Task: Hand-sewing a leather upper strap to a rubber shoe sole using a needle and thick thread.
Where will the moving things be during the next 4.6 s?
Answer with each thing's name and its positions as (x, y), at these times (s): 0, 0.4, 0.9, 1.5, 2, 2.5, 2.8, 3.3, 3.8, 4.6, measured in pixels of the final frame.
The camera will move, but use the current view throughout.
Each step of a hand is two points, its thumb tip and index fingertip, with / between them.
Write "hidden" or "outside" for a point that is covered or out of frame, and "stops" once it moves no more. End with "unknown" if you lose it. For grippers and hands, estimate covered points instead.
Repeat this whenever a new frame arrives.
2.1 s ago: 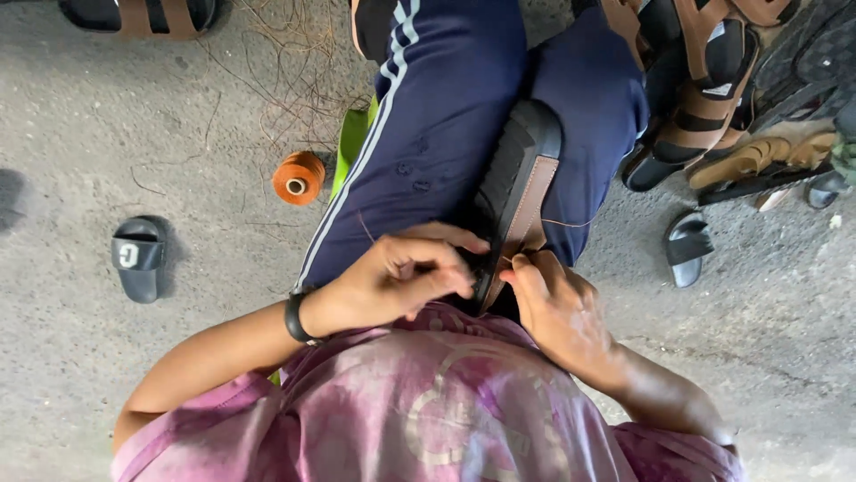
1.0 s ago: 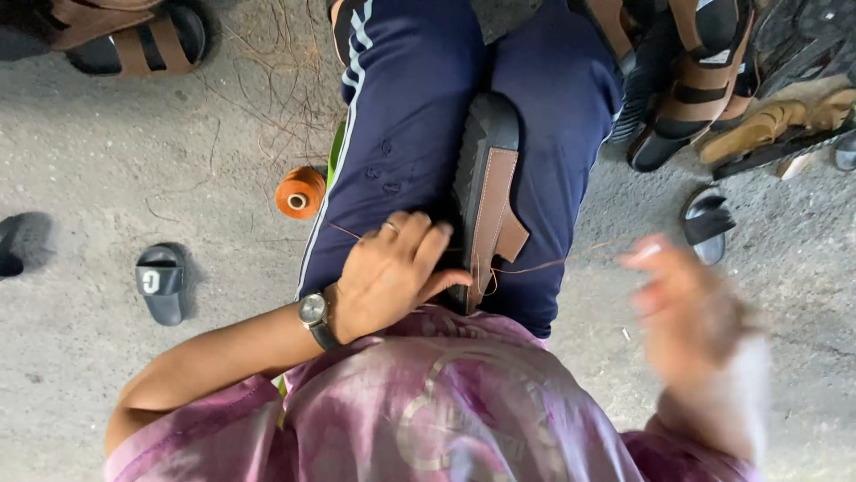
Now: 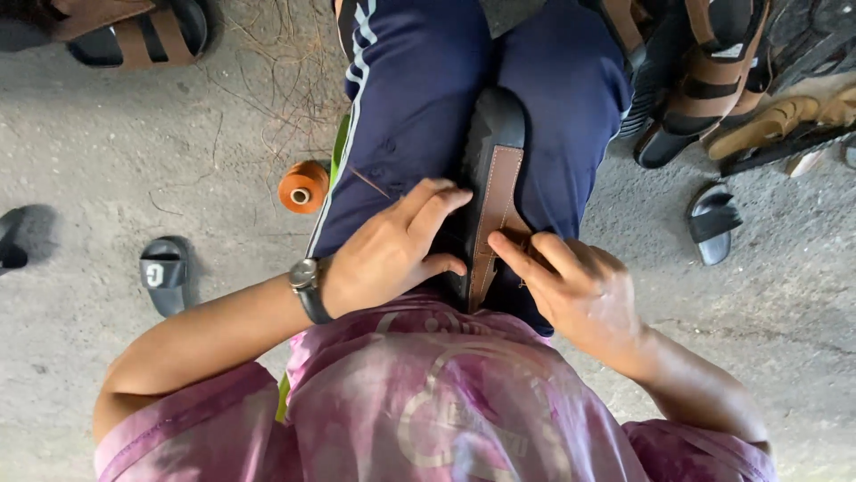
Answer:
black-soled sandal with brown leather strap: (492, 198) (493, 196) (490, 200) (485, 203) (494, 204) (497, 198) (498, 197) (496, 187) (485, 194) (509, 205)
wooden-handled sewing needle (awl): (530, 249) (489, 245) (490, 251) (525, 282) (523, 305) (530, 269) (534, 244) (490, 235) (491, 239) hidden
length of thick orange-brown thread: (377, 187) (371, 194) (459, 246) (495, 295) (488, 266) (450, 151) (386, 186) (363, 192) (465, 234) (556, 232)
left hand: (462, 270)/(468, 191) (473, 269)/(470, 197) (446, 260)/(446, 232) (471, 291)/(471, 286) (464, 254)/(472, 262) (415, 36)/(397, 68) (466, 264)/(464, 192) (477, 258)/(472, 196) (456, 253)/(451, 223) (490, 287)/(472, 241)
right hand: (528, 262)/(496, 237) (503, 256)/(487, 238) (498, 265)/(487, 241) (587, 269)/(599, 277) (510, 304)/(505, 266) (514, 265)/(504, 245) (541, 247)/(498, 232) (502, 240)/(485, 228) (489, 251)/(488, 226) (734, 247)/(742, 226)

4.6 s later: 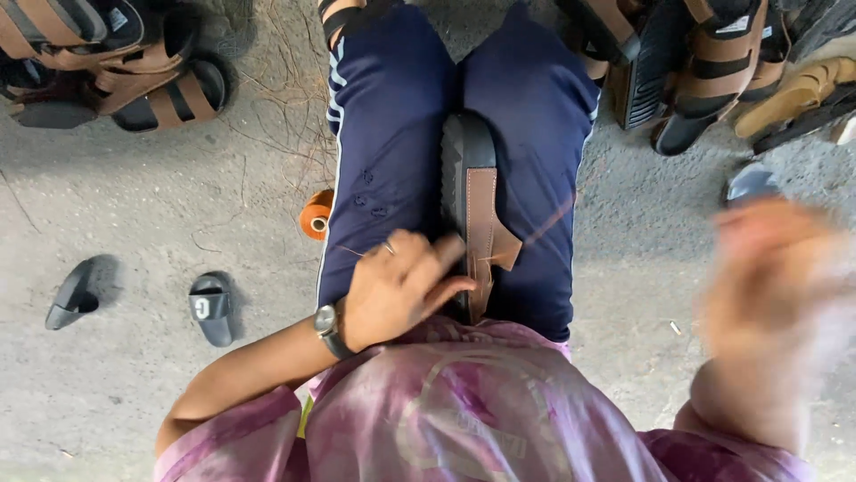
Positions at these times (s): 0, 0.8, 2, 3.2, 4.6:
black-soled sandal with brown leather strap: (475, 217) (467, 205) (447, 208) (470, 202) (470, 202)
wooden-handled sewing needle (awl): hidden hidden (480, 244) (537, 287) (484, 228)
length of thick orange-brown thread: (535, 237) (412, 166) (443, 237) (484, 253) (362, 200)
left hand: (477, 297)/(455, 253) (362, 87)/(373, 120) (440, 249)/(432, 225) (439, 236)/(476, 248) (450, 250)/(420, 227)
right hand: (719, 238)/(728, 214) (500, 262)/(491, 235) (484, 255)/(481, 231) (516, 275)/(499, 260) (492, 236)/(488, 218)

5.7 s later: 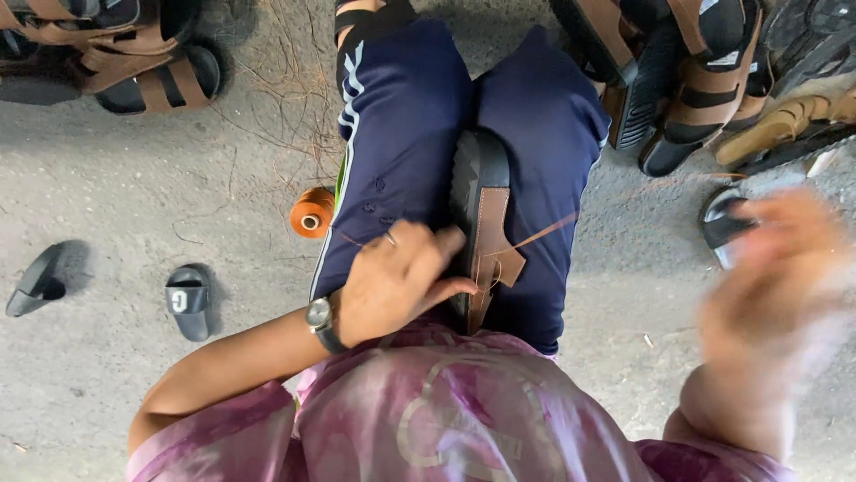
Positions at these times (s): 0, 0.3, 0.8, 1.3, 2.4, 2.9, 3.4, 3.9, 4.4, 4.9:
black-soled sandal with brown leather strap: (481, 228) (485, 226) (483, 220) (483, 223) (482, 219) (484, 230) (489, 228) (478, 223) (472, 219) (455, 219)
wooden-handled sewing needle (awl): (513, 286) (520, 297) (536, 241) (538, 241) (570, 274) (560, 282) (551, 289) (540, 234) (489, 224) (520, 236)
length of thick orange-brown thread: (535, 237) (501, 262) (429, 177) (535, 220) (527, 252) (542, 245) (508, 240) (451, 216) (367, 175) (457, 227)
left hand: (477, 289)/(454, 247) (462, 249)/(483, 266) (399, 89)/(395, 94) (468, 259)/(463, 205) (480, 256)/(487, 255) (483, 286)/(462, 245) (488, 172)/(509, 203) (437, 202)/(443, 157) (474, 239)/(459, 190) (453, 241)/(449, 216)
right hand: (723, 246)/(741, 213) (521, 278)/(514, 255) (521, 264)/(499, 233) (543, 242)/(491, 226) (543, 276)/(520, 263) (724, 249)/(716, 211) (531, 261)/(511, 253) (544, 236)/(498, 221) (504, 232)/(491, 217) (523, 243)/(499, 221)

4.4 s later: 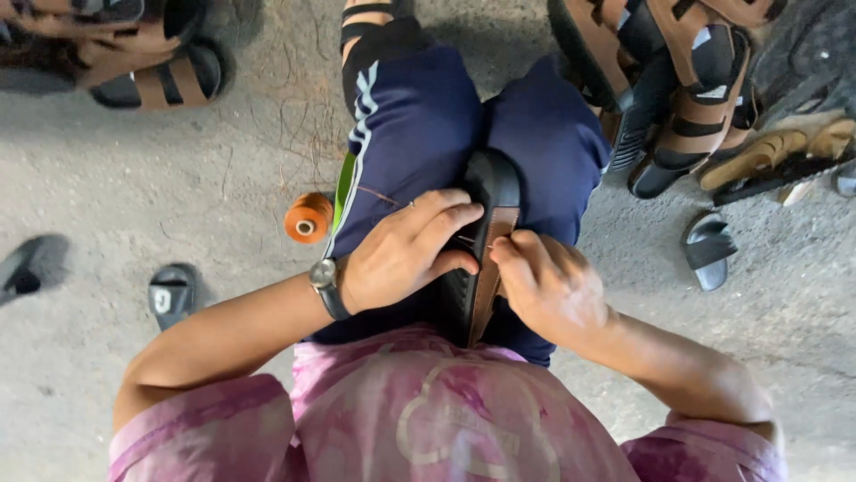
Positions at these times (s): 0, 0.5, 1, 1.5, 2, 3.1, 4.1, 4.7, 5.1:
black-soled sandal with brown leather strap: (486, 248) (470, 247) (491, 256) (499, 249) (510, 261) (499, 262) (487, 257) (484, 251) (469, 255)
wooden-handled sewing needle (awl): (492, 246) (525, 260) (515, 280) (551, 279) (541, 279) hidden (542, 250) (493, 239) (502, 247)
length of thick orange-brown thread: (377, 195) (463, 249) (378, 246) (536, 289) (526, 303) (546, 250) (465, 236) (380, 189) (464, 246)
left hand: (480, 262)/(467, 213) (458, 262)/(457, 239) (475, 284)/(469, 292) (517, 301)/(518, 278) (512, 299)/(505, 296) (476, 298)/(461, 246) (439, 196)/(458, 153) (485, 260)/(478, 204) (458, 254)/(467, 245)
right hand: (506, 254)/(495, 239) (527, 267)/(504, 245) (536, 283)/(528, 280) (567, 286)/(568, 285) (549, 284)/(548, 278) unknown

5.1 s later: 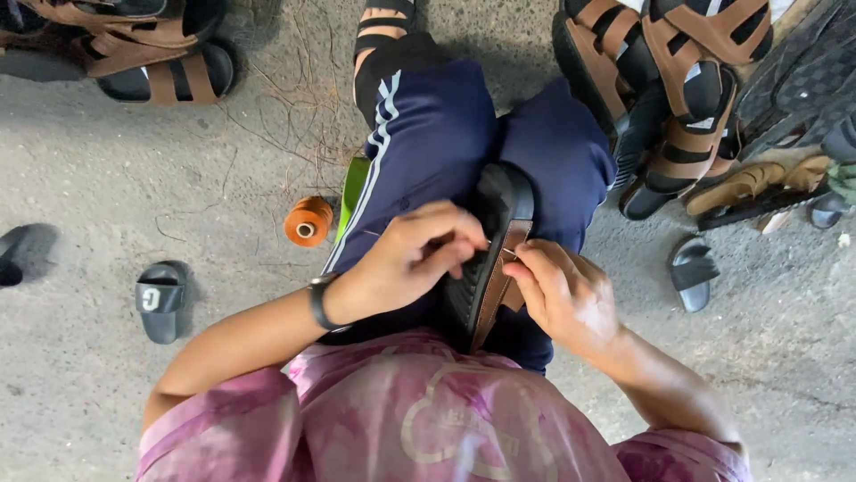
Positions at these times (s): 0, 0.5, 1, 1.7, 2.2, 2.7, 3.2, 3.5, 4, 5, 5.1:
wooden-handled sewing needle (awl): (514, 253) (575, 284) (552, 279) (561, 247) (562, 254) (515, 244) (527, 257) (534, 266) (548, 296) (565, 246) (563, 247)
length of thick orange-brown thread: (481, 248) (534, 264) (504, 266) (470, 199) (482, 225) (451, 224) (548, 242) (403, 231) (515, 257) (415, 174) (412, 171)
left hand: (475, 256)/(485, 248) (496, 270)/(508, 268) (491, 279)/(454, 255) (428, 136)/(454, 97) (494, 262)/(497, 207) (474, 251)/(455, 250) (512, 260)/(519, 228) (493, 277)/(501, 275) (495, 250)/(473, 261) (497, 256)/(499, 203) (498, 255)/(500, 202)
right hand: (510, 265)/(516, 244) (559, 290)/(538, 280) (521, 312)/(530, 246) (560, 251)/(523, 235) (574, 251)/(519, 230) (517, 260)/(520, 240) (598, 304)/(556, 242) (549, 279)/(542, 270) (525, 302)/(535, 251) (566, 242)/(522, 222) (572, 246)/(522, 223)

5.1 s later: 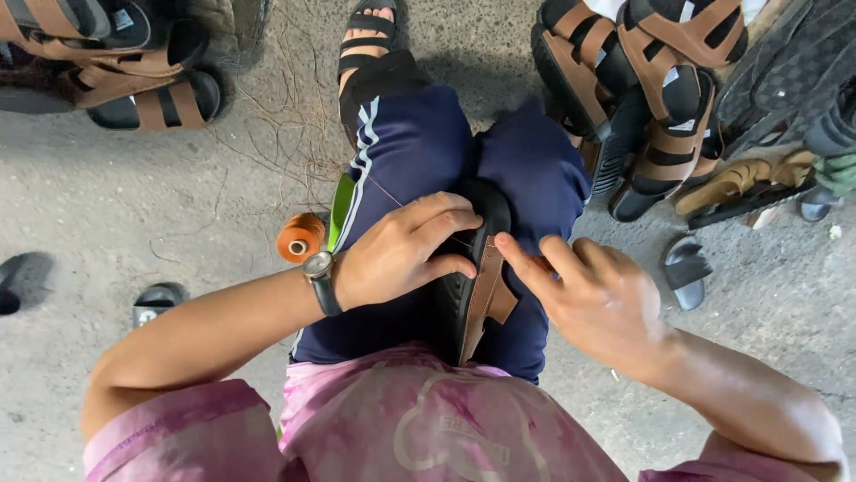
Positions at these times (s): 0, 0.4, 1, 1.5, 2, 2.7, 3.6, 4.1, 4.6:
wooden-handled sewing needle (awl): (540, 262) (499, 249) (639, 257) (687, 282) (563, 300) (555, 244) (499, 240) (540, 252) (523, 294)
length of thick orange-brown thread: (388, 195) (456, 253) (529, 246) (545, 265) (498, 259) (384, 193) (466, 239) (498, 257) (495, 258)
left hand: (477, 274)/(476, 221) (463, 276)/(434, 243) (488, 261)/(492, 242) (487, 306)/(474, 275) (520, 132)/(535, 183) (475, 267)/(475, 217) (462, 257)/(452, 229) (488, 273)/(486, 269) (491, 285)/(458, 230)
right hand: (549, 261)/(499, 241) (501, 264)/(504, 238) (570, 271)/(560, 245) (676, 288)/(669, 257) (530, 279)/(512, 268) (550, 240)/(505, 229) (517, 249)/(498, 227) (543, 277)/(530, 257) (527, 275)/(519, 241)

